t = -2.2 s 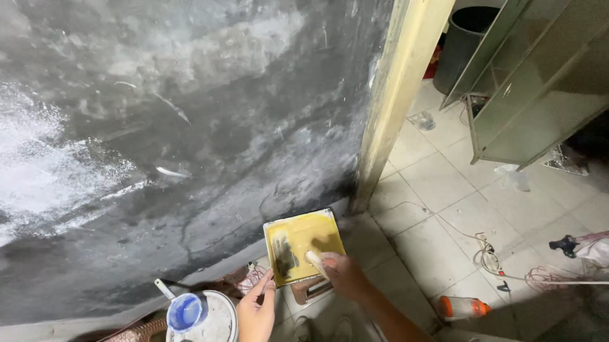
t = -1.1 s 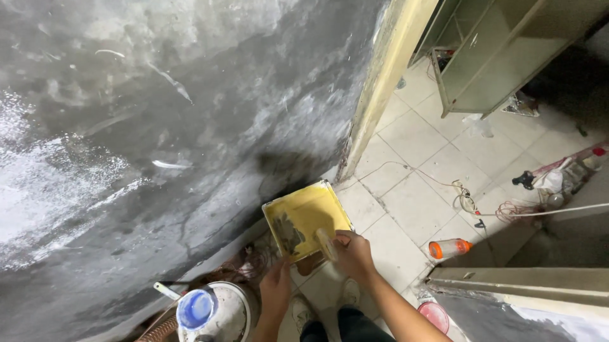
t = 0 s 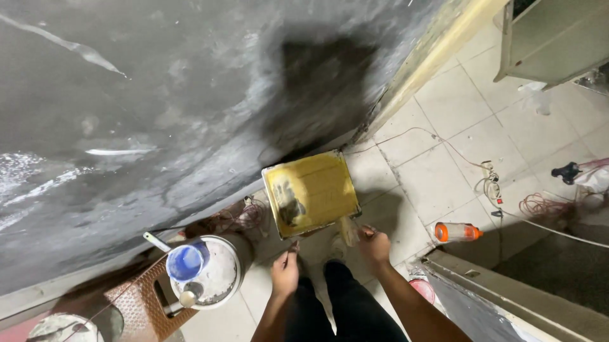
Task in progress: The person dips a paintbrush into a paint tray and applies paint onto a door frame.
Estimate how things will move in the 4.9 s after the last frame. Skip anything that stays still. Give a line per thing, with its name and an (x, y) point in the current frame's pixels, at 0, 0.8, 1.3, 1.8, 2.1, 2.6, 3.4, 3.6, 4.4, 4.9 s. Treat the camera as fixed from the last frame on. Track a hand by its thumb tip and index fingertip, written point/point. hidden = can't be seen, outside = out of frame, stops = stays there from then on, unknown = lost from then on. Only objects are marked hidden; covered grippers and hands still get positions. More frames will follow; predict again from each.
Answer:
paintbrush with orange handle: (353, 231) (354, 204) (336, 209) (355, 197) (349, 194) (342, 194) (322, 206) (324, 205) (326, 205) (348, 176)
left hand: (293, 249)/(296, 244) (303, 246)/(304, 243) (307, 239)/(304, 237) (301, 238)/(304, 236) (304, 222)/(306, 221) (305, 219)/(306, 215) (291, 227)/(295, 225) (292, 229)/(297, 225) stops
right hand: (360, 230)/(361, 229) (357, 208)/(360, 202) (338, 212)/(342, 208) (358, 202)/(361, 198) (346, 203)/(346, 194) (338, 206)/(339, 196) (325, 217)/(324, 206) (332, 208)/(333, 203) (333, 214)/(331, 206) (346, 183)/(348, 180)

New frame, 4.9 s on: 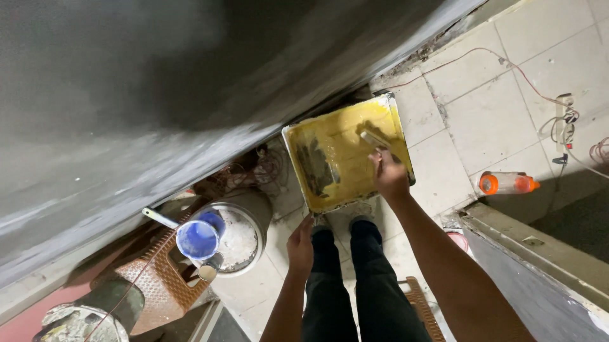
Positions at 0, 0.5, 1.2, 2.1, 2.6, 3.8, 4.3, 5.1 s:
paintbrush with orange handle: (378, 145) (373, 164) (373, 163) (343, 193) (383, 171) (379, 158) (376, 152) (349, 138)
left hand: (307, 224)/(310, 216) (316, 200)/(319, 191) (319, 199)/(321, 190) (317, 200)/(319, 193) (322, 201)/(322, 192) (326, 186)/(325, 177) (321, 189)/(323, 179) (313, 200)/(315, 191)
right hand: (376, 156)/(378, 151) (377, 183)/(377, 170) (383, 173)/(382, 166) (353, 198)/(353, 191) (393, 180)/(396, 169) (372, 175)/(372, 165) (376, 165)/(376, 154) (347, 164)/(342, 156)

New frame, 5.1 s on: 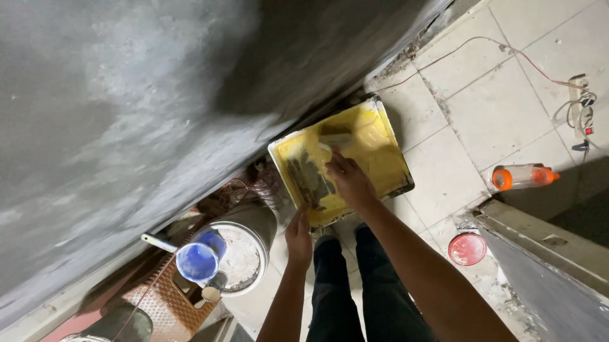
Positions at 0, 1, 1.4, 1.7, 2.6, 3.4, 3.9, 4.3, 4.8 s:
paintbrush with orange handle: (336, 147) (355, 142) (354, 156) (364, 162) (380, 209) (400, 280) (459, 327) outside outside
left hand: (303, 215)/(306, 204) (305, 215)/(307, 205) (308, 210)/(310, 200) (305, 210)/(309, 197) (296, 229)/(303, 212) (293, 260)/(301, 235) (327, 269)/(334, 244) (370, 304)/(378, 274) (402, 306)/(409, 271)
right hand: (335, 174)/(329, 166) (358, 155)/(360, 147) (360, 166)/(360, 160) (366, 176)/(369, 168) (398, 207)/(396, 206) (426, 282)/(427, 276) (498, 336)/(487, 318) outside outside

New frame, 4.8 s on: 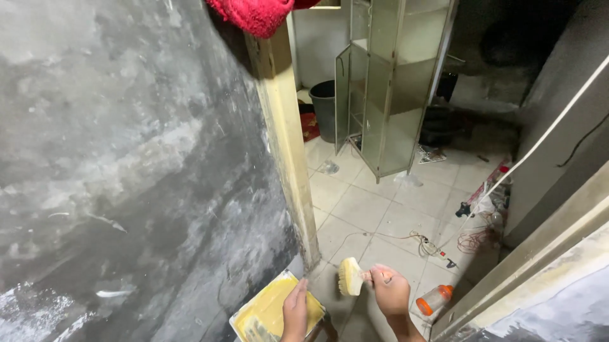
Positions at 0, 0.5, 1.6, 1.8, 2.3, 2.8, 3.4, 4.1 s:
paintbrush with orange handle: (360, 276) (368, 259) (391, 247) (396, 246) (409, 255) (415, 266) (439, 275) (493, 306)
left hand: (303, 287)/(305, 279) (308, 267)/(310, 259) (320, 246)/(327, 239) (325, 245)/(332, 237) (331, 243)/(341, 237) (341, 254)/(349, 246) (358, 254)/(367, 248) (407, 272)/(413, 263)
right hand: (375, 270)/(376, 269) (387, 256)/(389, 253) (416, 253)/(416, 249) (423, 256)/(423, 251) (438, 268)/(440, 263) (442, 281)/(445, 277) (460, 288)/(462, 287) (510, 321)/(513, 320)

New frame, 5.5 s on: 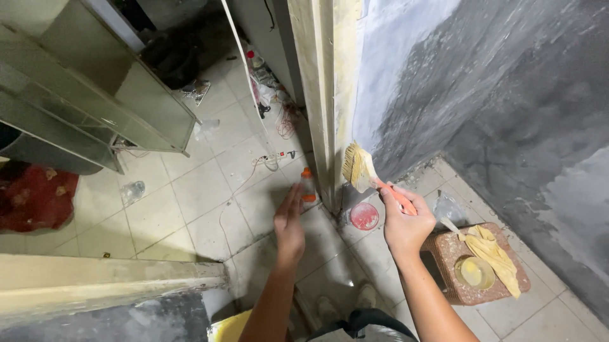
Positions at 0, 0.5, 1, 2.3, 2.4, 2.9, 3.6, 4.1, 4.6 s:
paintbrush with orange handle: (369, 176) (379, 144) (376, 92) (368, 89) (369, 95) (373, 120) (363, 140) (372, 145) (359, 150)
left hand: (295, 199)/(295, 184) (304, 189)/(304, 174) (309, 164)/(309, 150) (304, 160)/(306, 146) (304, 161)/(306, 147) (304, 162)/(305, 149) (310, 162)/(311, 149) (312, 163)/(315, 152) (311, 172)/(316, 164)
right hand: (386, 191)/(392, 190) (400, 167)/(406, 165) (393, 121)/(404, 122) (381, 122)/(387, 114) (385, 129)/(390, 122) (388, 152)/(387, 153) (374, 163)/(378, 154) (379, 172)/(380, 171) (368, 173)/(372, 167)

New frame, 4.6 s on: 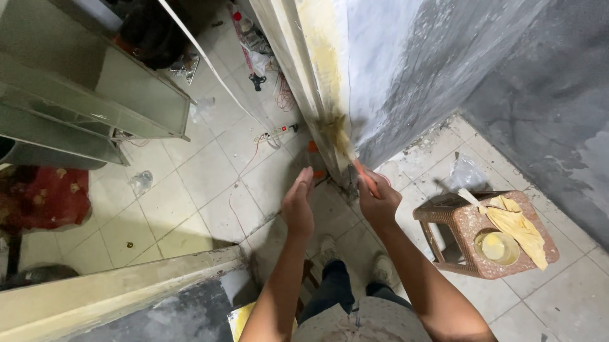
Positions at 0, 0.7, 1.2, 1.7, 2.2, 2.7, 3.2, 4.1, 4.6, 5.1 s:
paintbrush with orange handle: (348, 152) (352, 170) (367, 154) (362, 164) (362, 183) (358, 189) (350, 173) (359, 181) (359, 164) (357, 174)
left hand: (299, 181)/(304, 169) (308, 188)/(311, 177) (304, 187)/(308, 178) (316, 184)/(320, 175) (316, 188)/(320, 179) (317, 191)/(319, 183) (317, 179)/(321, 173) (316, 184)/(320, 176) (318, 185)/(320, 177) (316, 192)/(320, 185)
right hand: (360, 177)/(365, 170) (369, 174)/(367, 173) (399, 169)/(397, 163) (386, 175)/(384, 173) (380, 191)/(375, 193) (360, 195)/(360, 205) (356, 185)/(359, 192) (365, 194)/(369, 192) (368, 183)/(373, 175) (368, 187)/(367, 185)

